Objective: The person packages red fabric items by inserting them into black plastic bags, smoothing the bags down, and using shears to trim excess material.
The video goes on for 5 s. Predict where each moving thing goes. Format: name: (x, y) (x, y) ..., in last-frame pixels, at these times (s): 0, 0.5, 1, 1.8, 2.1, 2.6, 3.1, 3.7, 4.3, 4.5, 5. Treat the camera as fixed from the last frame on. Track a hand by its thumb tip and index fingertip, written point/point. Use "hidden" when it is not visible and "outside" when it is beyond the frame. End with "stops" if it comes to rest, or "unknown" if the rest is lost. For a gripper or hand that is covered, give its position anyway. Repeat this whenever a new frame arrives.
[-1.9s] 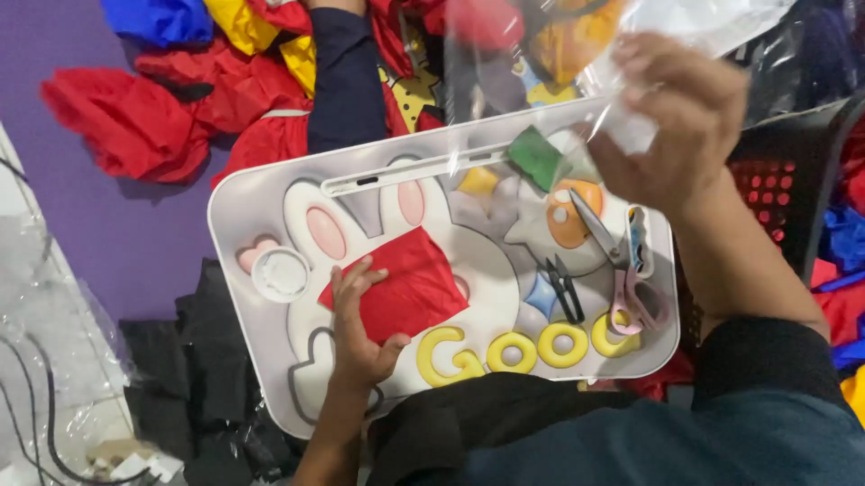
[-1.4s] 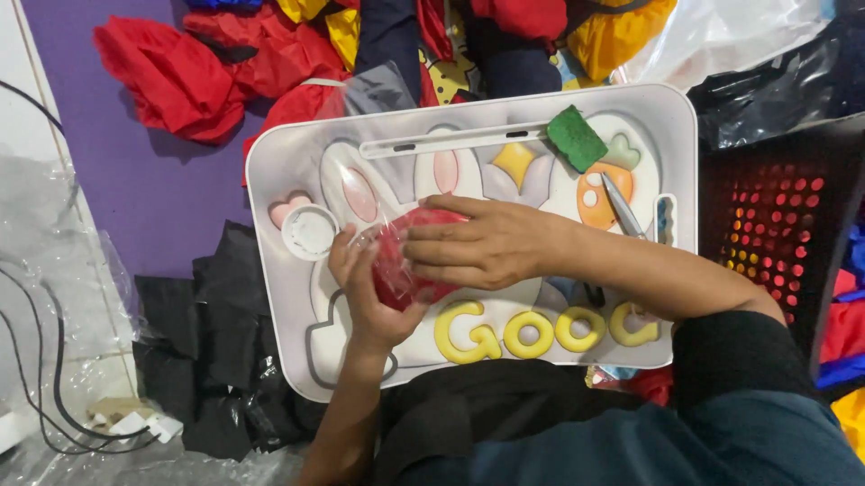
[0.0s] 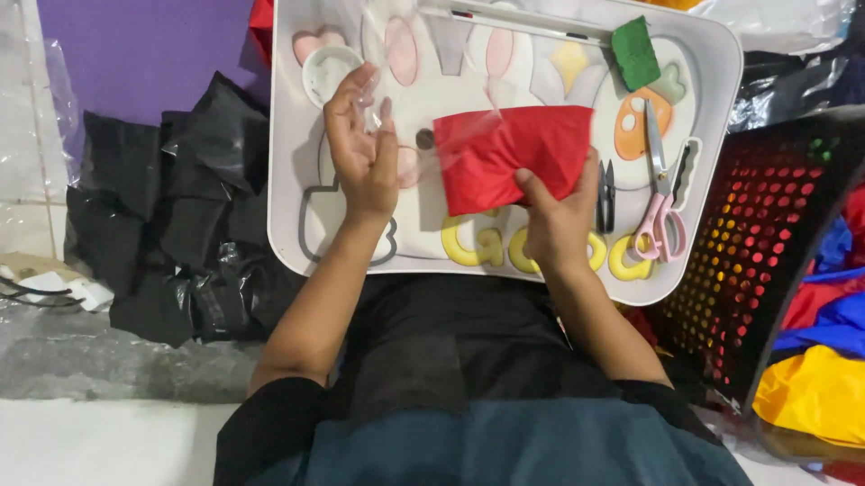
folded red fabric item: (514, 157) (526, 188) (523, 179) (490, 200) (482, 219) (480, 225) (488, 204) (513, 159) (505, 157) stops
clear plastic bag: (432, 81) (465, 109) (443, 101) (470, 126) (477, 140) (478, 142) (480, 144) (499, 135) (499, 133) (500, 140) (505, 135)
left hand: (391, 129)/(366, 83) (446, 166)/(434, 149) (434, 155)/(366, 129) (429, 172)/(431, 147) (448, 194)/(429, 140) (460, 204)/(434, 142) (463, 198)/(437, 147) (468, 197)/(460, 148) (461, 174)/(452, 147) (423, 160)/(447, 144) (472, 177)/(456, 150)
right hand: (524, 176)/(556, 147) (540, 211)/(594, 190) (530, 199)/(580, 178) (520, 206)/(535, 175) (520, 213)/(512, 201) (505, 220)/(498, 200) (522, 238)/(521, 198) (520, 203)/(532, 173) (513, 198)/(534, 172) stops

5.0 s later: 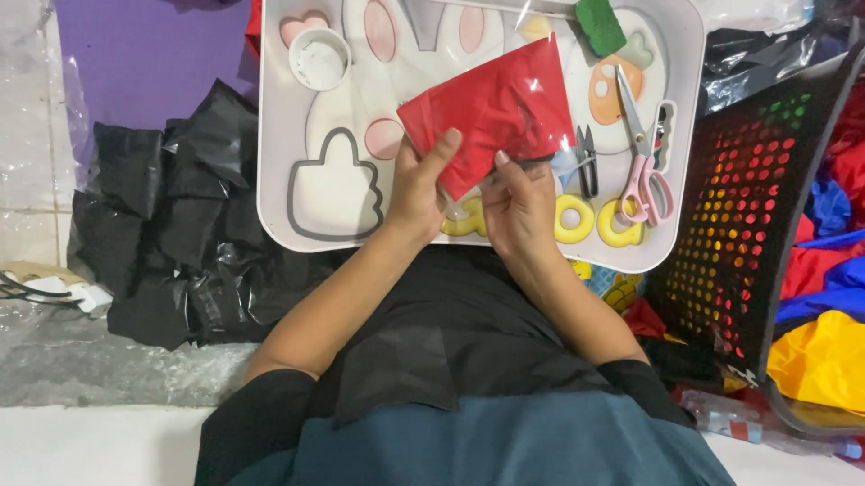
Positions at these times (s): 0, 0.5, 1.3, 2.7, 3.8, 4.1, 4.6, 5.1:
folded red fabric item: (489, 113) (510, 101) (508, 97) (531, 99) (456, 209) (441, 201) (374, 94) (469, 142)
clear plastic bag: (487, 97) (514, 115) (514, 129) (538, 137) (500, 233) (486, 226) (422, 110) (482, 116)
left hand: (456, 132)/(441, 114) (521, 174)/(463, 105) (503, 174)/(477, 134) (541, 232)/(549, 183) (440, 222)/(445, 183) (434, 192)/(435, 166) (355, 88)/(337, 62) (394, 144)/(399, 74)
right hand: (500, 161)/(516, 135) (524, 154)/(533, 132) (491, 173)/(498, 190) (536, 176)/(544, 150) (494, 232)/(488, 205) (512, 241)/(494, 193) (586, 223)/(599, 205) (542, 153)/(552, 109)

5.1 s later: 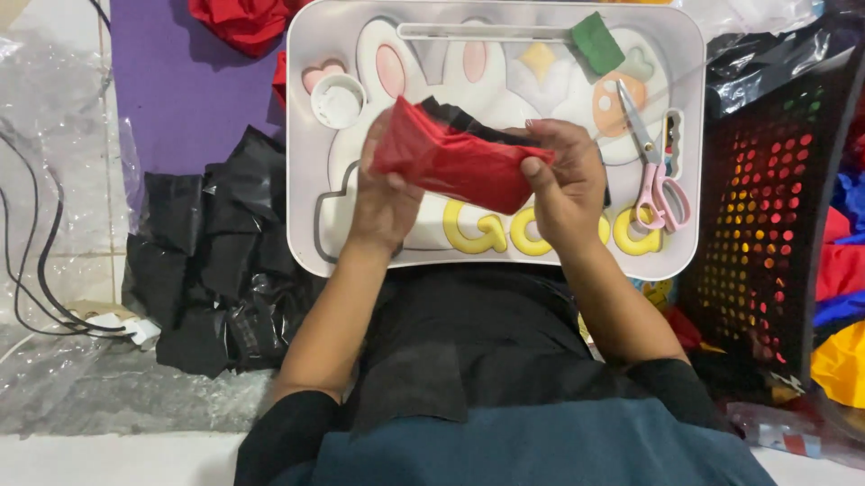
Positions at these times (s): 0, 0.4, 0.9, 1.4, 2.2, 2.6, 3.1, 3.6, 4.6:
folded red fabric item: (457, 159) (468, 200) (465, 170) (468, 188) (471, 184) (471, 189) (474, 203) (485, 209) (471, 136)
clear plastic bag: (466, 135) (467, 159) (464, 136) (468, 145) (473, 141) (473, 145) (475, 156) (482, 163) (471, 131)
left hand: (386, 166)/(390, 104) (420, 154)/(412, 147) (422, 165)/(404, 117) (476, 201)/(477, 148) (475, 201)/(473, 150) (448, 107)/(453, 56) (430, 232)/(442, 192) (449, 238)/(460, 203) (420, 155)/(416, 141)
right hand: (526, 164)/(532, 123) (530, 175)/(523, 148) (511, 169)/(531, 127) (472, 209)/(483, 153) (480, 251)/(481, 183) (484, 250)/(481, 189) (492, 254)/(486, 196) (516, 249)/(508, 199) (520, 139)/(531, 116)

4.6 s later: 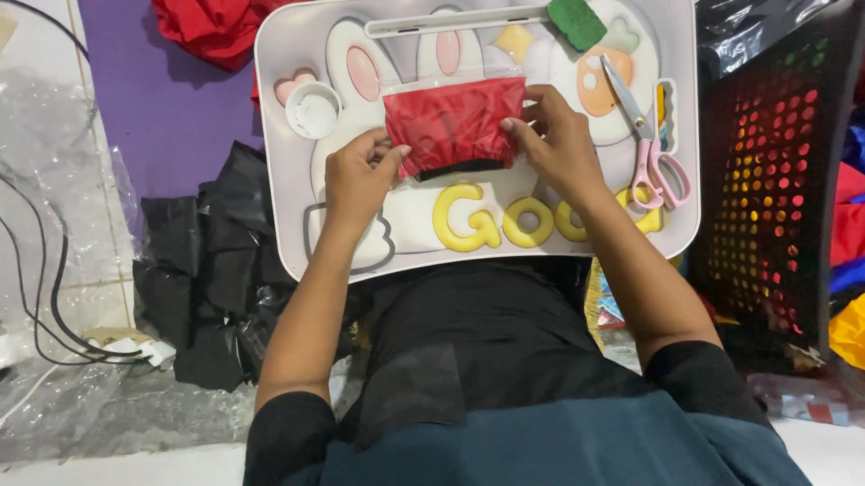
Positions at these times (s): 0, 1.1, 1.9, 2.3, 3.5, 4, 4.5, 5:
black plastic mailer bag: hidden hidden hidden hidden hidden hidden (749, 16) (709, 47)
left hand: (403, 153)/(398, 138) (441, 134)/(438, 87) (440, 136)/(439, 88) (440, 137)/(438, 88) (442, 133)/(441, 86) (440, 128)/(441, 73) stops
right hand: (507, 125)/(516, 98) (451, 128)/(462, 76) (451, 131)/(464, 77) (452, 132)/(464, 77) (449, 130)/(459, 76) (693, 13)/outside (716, 30)/(735, 31) (708, 48)/(730, 42)

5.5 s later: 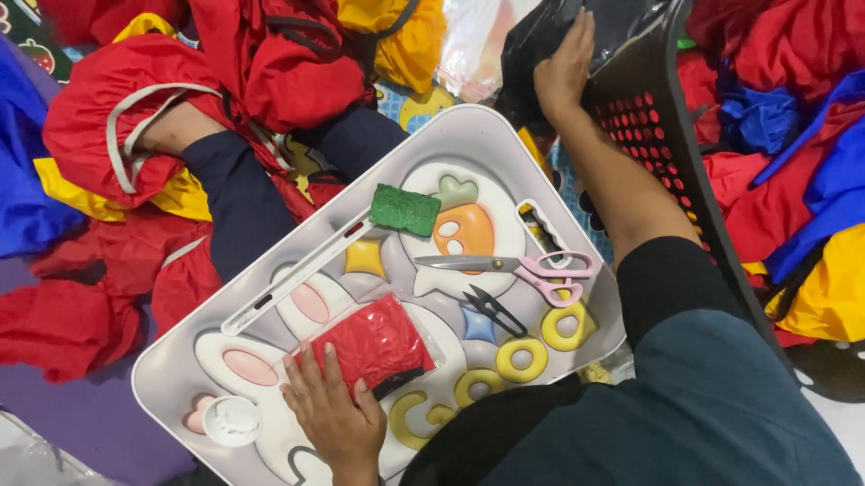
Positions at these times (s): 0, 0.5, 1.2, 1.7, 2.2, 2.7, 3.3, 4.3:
folded red fabric item: (365, 351) (371, 346) (373, 348) (374, 356) (402, 444) (402, 444) (432, 421) outside
clear plastic bag: (368, 351) (373, 346) (376, 348) (377, 356) (402, 444) (402, 444) (432, 421) outside
black plastic mailer bag: (568, 40) (571, 21) (566, 29) (559, 26) (314, 326) outside outside outside
left hand: (361, 383)/(329, 345) (364, 384)/(332, 347) (368, 383)/(336, 350) (369, 406)/(337, 378) (441, 483)/outside outside outside outside
right hand: (558, 61)/(581, 11) (559, 36)/(566, 11) (581, 30)/(592, 0) (583, 18)/outside (390, 428)/(382, 432) (402, 430)/(369, 436) (462, 387)/(443, 364) outside/(443, 452)

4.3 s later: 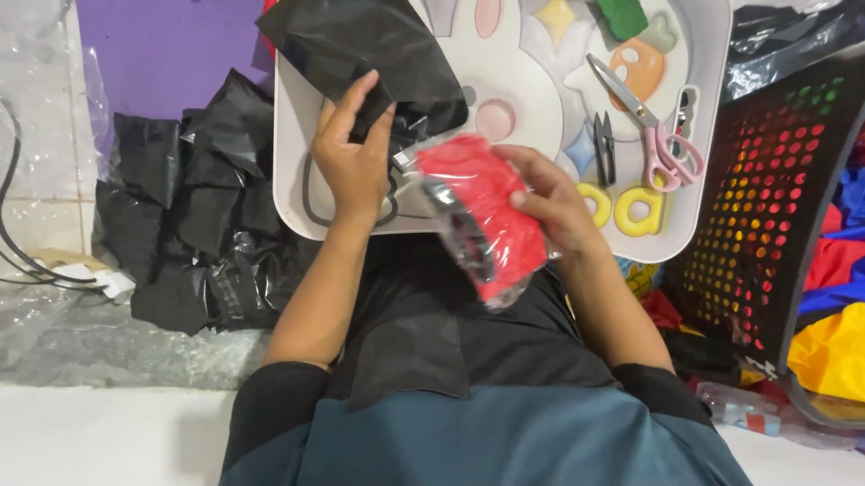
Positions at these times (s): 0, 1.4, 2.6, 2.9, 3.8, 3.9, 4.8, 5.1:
folded red fabric item: (480, 216) (473, 190) (471, 217) (470, 208) (488, 169) (495, 170) (543, 164) hidden
clear plastic bag: (480, 219) (472, 194) (471, 219) (470, 211) (488, 173) (495, 176) (539, 168) hidden
black plastic mailer bag: (372, 61) (425, 60) (406, 102) (406, 102) (417, 83) (425, 83) (435, 82) (466, 93)
left hand: (393, 109)/(376, 76) (414, 130)/(418, 105) (431, 181)/(428, 159) (406, 176)/(411, 164) (443, 151)/(439, 133) (462, 161)/(456, 140) (485, 177)/(468, 133) (468, 175)/(455, 138)
right hand: (516, 204)/(499, 153) (496, 182)/(502, 149) (487, 196)/(520, 151) (503, 206)/(542, 156) (504, 183)/(520, 157) (503, 176)/(519, 150) (520, 181)/(529, 146) (524, 182)/(525, 153)

